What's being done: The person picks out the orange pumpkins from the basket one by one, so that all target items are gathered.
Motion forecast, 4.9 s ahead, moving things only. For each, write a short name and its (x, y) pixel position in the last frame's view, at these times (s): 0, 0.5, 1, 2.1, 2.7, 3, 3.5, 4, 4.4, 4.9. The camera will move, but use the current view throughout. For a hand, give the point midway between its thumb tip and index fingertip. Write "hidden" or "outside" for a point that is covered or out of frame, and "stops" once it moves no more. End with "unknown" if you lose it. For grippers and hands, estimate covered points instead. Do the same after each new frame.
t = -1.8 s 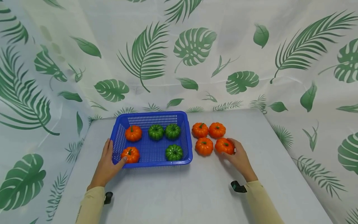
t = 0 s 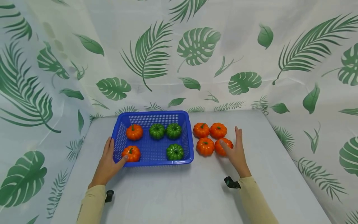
orange pumpkin: (131, 154) (131, 154) (131, 154) (131, 154) (131, 154) (131, 154) (130, 153) (132, 152) (138, 149) (144, 141)
right hand: (234, 132) (219, 123) (194, 118) (150, 133) (140, 147) (137, 149) (135, 153) (137, 151) (142, 148) (149, 140)

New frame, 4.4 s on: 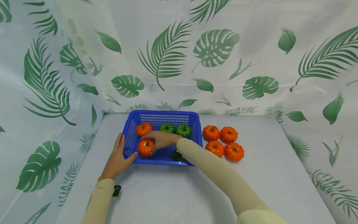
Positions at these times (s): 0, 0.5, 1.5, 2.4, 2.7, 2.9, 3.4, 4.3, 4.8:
orange pumpkin: (147, 147) (154, 140) (186, 128) (222, 123) (233, 124) (239, 125) (251, 130) (247, 136) (247, 136)
right hand: (151, 146) (159, 139) (191, 125) (227, 120) (238, 122) (245, 122) (257, 128) (253, 133) (255, 127)

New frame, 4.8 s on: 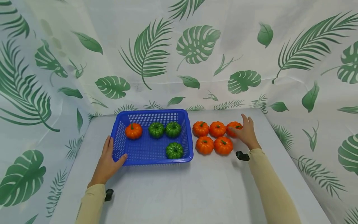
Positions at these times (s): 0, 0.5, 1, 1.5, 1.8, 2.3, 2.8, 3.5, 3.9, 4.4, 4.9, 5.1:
right hand: (241, 121) (233, 114) (213, 110) (192, 113) (179, 114) (159, 119) (147, 126) (138, 129) (138, 130) (139, 129) (139, 127) (142, 126)

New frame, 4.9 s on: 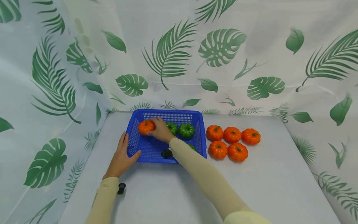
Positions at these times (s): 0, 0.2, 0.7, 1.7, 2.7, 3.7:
orange pumpkin: (147, 128) (150, 127) (159, 123) (181, 126) (221, 132) (257, 148)
right hand: (154, 126) (157, 125) (165, 122) (188, 125) (230, 132) (266, 149)

